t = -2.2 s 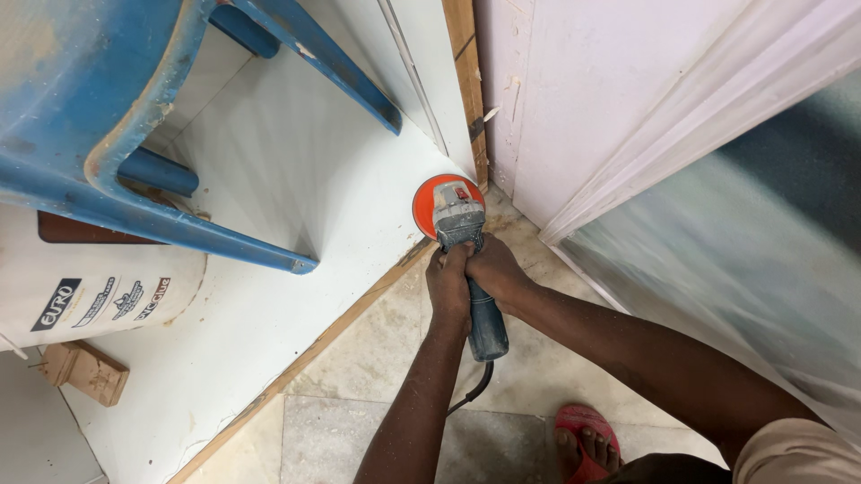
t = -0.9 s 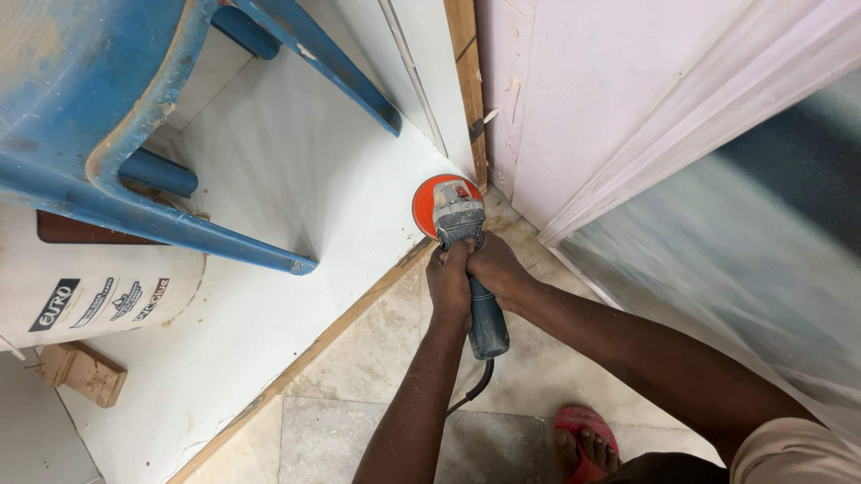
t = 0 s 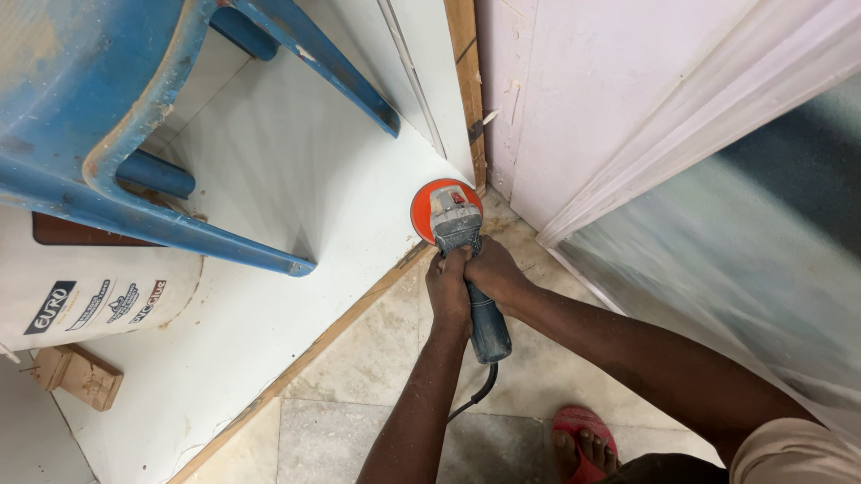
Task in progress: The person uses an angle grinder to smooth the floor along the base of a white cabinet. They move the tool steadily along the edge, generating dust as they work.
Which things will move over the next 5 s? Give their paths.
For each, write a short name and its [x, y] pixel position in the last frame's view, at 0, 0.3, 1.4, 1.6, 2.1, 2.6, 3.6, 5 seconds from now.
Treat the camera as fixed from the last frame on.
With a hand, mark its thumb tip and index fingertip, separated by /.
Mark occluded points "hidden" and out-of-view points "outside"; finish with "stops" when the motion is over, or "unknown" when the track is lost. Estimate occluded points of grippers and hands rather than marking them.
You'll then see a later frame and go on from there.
angle grinder with orange disc: [460, 245] [453, 248] [465, 255] [469, 253] [456, 264] [466, 245] [443, 277] [455, 256]
left hand: [465, 247]/[470, 250] [459, 251]/[463, 255] [470, 262]/[474, 264] [474, 258]/[478, 259] [462, 269]/[465, 270] [471, 250]/[475, 253] [448, 283]/[455, 282] [460, 260]/[465, 261]
right hand: [445, 265]/[448, 267] [439, 268]/[441, 268] [458, 276]/[457, 275] [461, 273]/[459, 275] [447, 284]/[446, 287] [456, 266]/[456, 270] [435, 302]/[433, 304] [446, 274]/[444, 276]

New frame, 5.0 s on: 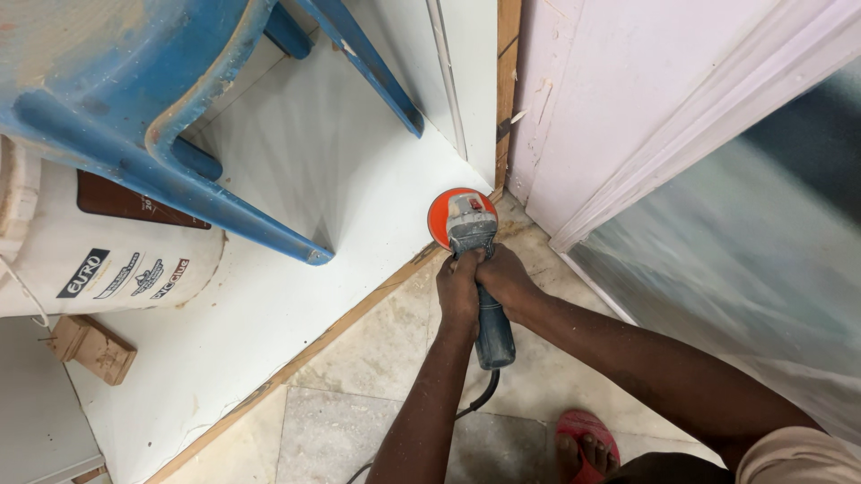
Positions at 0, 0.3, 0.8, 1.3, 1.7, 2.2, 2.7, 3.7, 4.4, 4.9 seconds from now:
angle grinder with orange disc: [474, 247] [472, 252] [464, 261] [463, 267] [469, 286] [461, 303] [421, 331] [459, 303] [481, 285] [496, 274]
left hand: [479, 251]/[482, 254] [476, 256]/[481, 261] [468, 267]/[474, 270] [467, 271]/[474, 272] [474, 298]/[480, 292] [466, 317]/[472, 303] [425, 342]/[434, 328] [460, 314]/[472, 303] [482, 295]/[492, 285] [498, 282]/[507, 275]
right hand: [463, 265]/[461, 267] [462, 272]/[460, 276] [456, 282]/[457, 285] [452, 286]/[453, 289] [461, 312]/[461, 314] [453, 333]/[468, 317] [426, 357]/[442, 336] [458, 329]/[471, 318] [478, 308]/[492, 298] [487, 300]/[500, 301]

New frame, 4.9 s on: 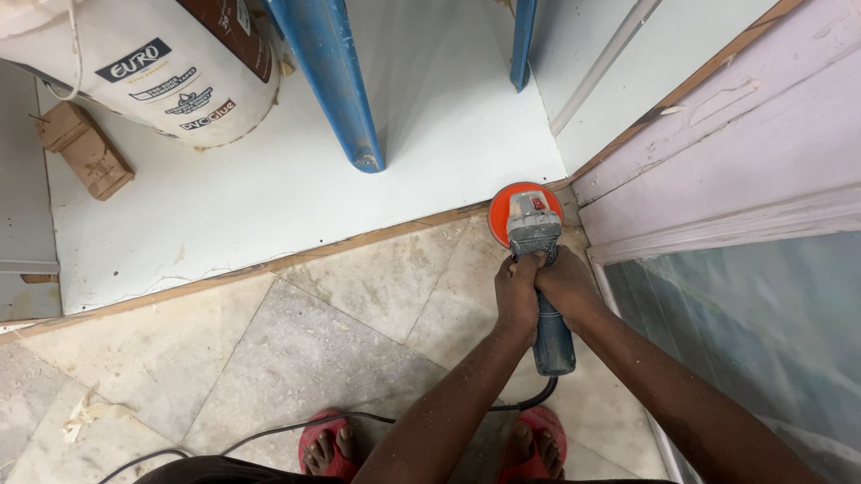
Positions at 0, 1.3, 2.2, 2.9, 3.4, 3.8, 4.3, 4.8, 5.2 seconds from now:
angle grinder with orange disc: [535, 247] [555, 245] [531, 249] [549, 250] [449, 259] [390, 275] [366, 284] [383, 286] [398, 283]
left hand: [539, 254]/[542, 253] [559, 253]/[558, 257] [535, 257]/[539, 258] [553, 262]/[552, 264] [450, 268]/[459, 258] [389, 283]/[402, 273] [363, 292]/[380, 282] [380, 294]/[398, 285] [394, 290]/[411, 281]
right hand: [517, 267]/[525, 274] [533, 261]/[536, 260] [511, 269]/[517, 271] [526, 269]/[532, 268] [437, 288]/[454, 278] [383, 300]/[406, 282] [367, 307]/[379, 302] [386, 309]/[396, 310] [399, 306]/[409, 308]

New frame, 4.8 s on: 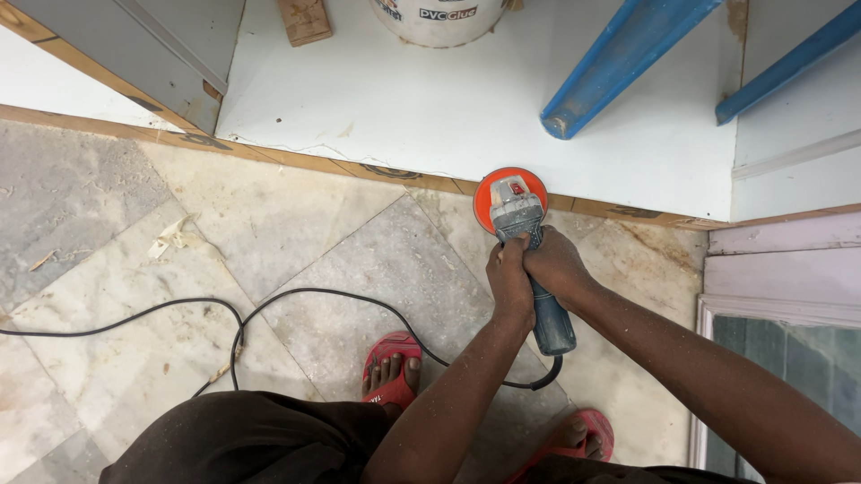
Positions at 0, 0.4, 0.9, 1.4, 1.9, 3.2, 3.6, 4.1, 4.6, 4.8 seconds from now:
angle grinder with orange disc: [519, 233] [536, 236] [558, 239] [575, 244] [591, 249] [627, 254] [640, 255] [659, 256] [676, 256] [683, 258]
left hand: [523, 237]/[530, 238] [540, 239]/[546, 239] [562, 245]/[568, 244] [579, 249]/[584, 250] [597, 254]/[600, 254] [635, 261]/[635, 261] [649, 262]/[645, 263] [669, 263]/[662, 264] [685, 264]/[676, 265] [695, 264]/[686, 266]
right hand: [512, 254]/[517, 260] [527, 257]/[530, 263] [545, 261]/[549, 266] [562, 264]/[568, 267] [578, 268]/[583, 270] [609, 272]/[614, 276] [621, 273]/[624, 277] [639, 270]/[645, 273] [655, 269]/[658, 276] [661, 272]/[661, 276]

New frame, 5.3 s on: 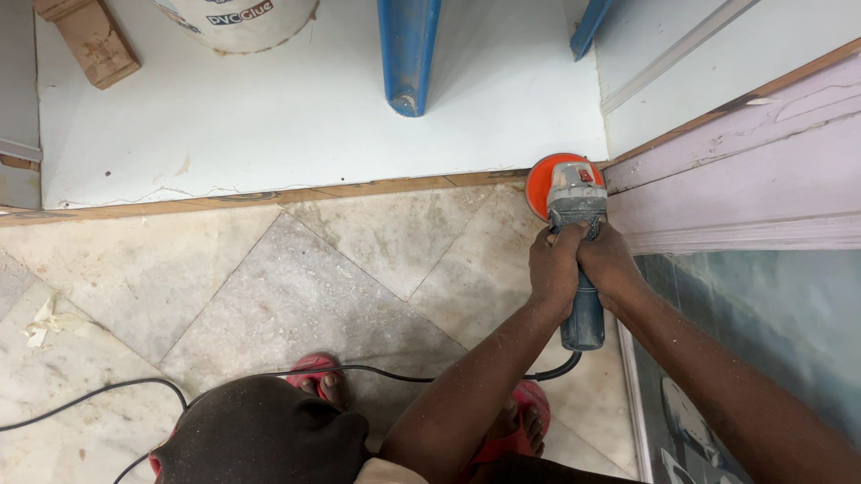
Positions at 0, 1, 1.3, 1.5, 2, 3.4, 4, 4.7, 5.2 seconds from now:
angle grinder with orange disc: [577, 219] [496, 232] [403, 227] [378, 225] [334, 231] [283, 236] [312, 234] [348, 230] [363, 231]
left hand: [582, 227]/[583, 228] [498, 240]/[503, 234] [403, 234]/[414, 229] [378, 233]/[391, 228] [330, 237]/[348, 230] [274, 242]/[296, 235] [305, 242]/[327, 235] [342, 236]/[363, 233] [359, 237]/[376, 232]
right hand: [558, 237]/[566, 233] [475, 254]/[486, 251] [393, 253]/[405, 253] [370, 251]/[384, 250] [329, 256]/[346, 252] [284, 257]/[297, 255] [310, 260]/[322, 261] [338, 255]/[359, 250] [358, 255]/[372, 252]

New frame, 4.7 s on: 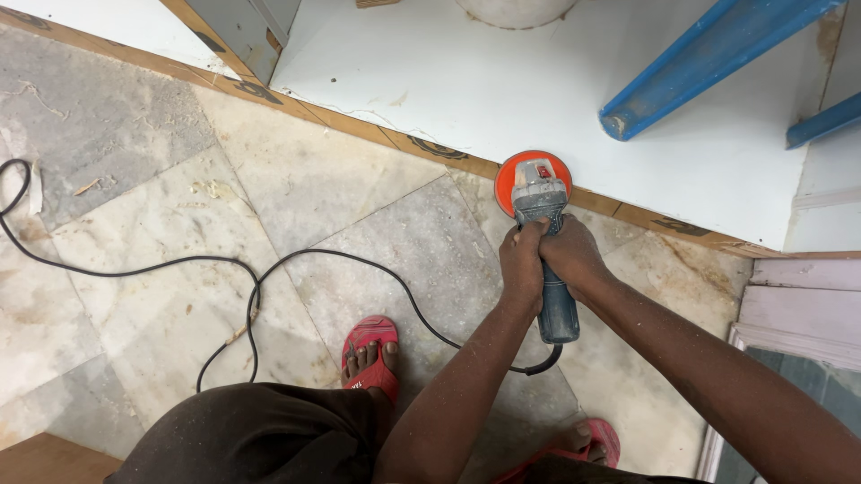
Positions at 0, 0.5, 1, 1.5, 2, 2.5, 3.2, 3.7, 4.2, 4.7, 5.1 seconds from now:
angle grinder with orange disc: [541, 216] [555, 223] [580, 229] [561, 224] [579, 232] [601, 239] [590, 232] [605, 241] [617, 243] [589, 232] [603, 240]
left hand: [542, 221]/[549, 225] [558, 229]/[564, 230] [584, 236]/[588, 239] [563, 230]/[572, 229] [582, 239]/[587, 243] [603, 246]/[607, 248] [595, 240]/[599, 240] [611, 249]/[613, 250] [621, 251]/[624, 252] [593, 239]/[599, 238] [608, 248]/[611, 249]
right hand: [522, 235]/[536, 238] [541, 244]/[546, 245] [565, 249]/[571, 252] [545, 242]/[555, 244] [558, 251]/[572, 254] [581, 259]/[585, 262] [576, 250]/[581, 250] [589, 261]/[592, 261] [593, 260]/[605, 263] [570, 252]/[576, 256] [583, 261]/[589, 263]

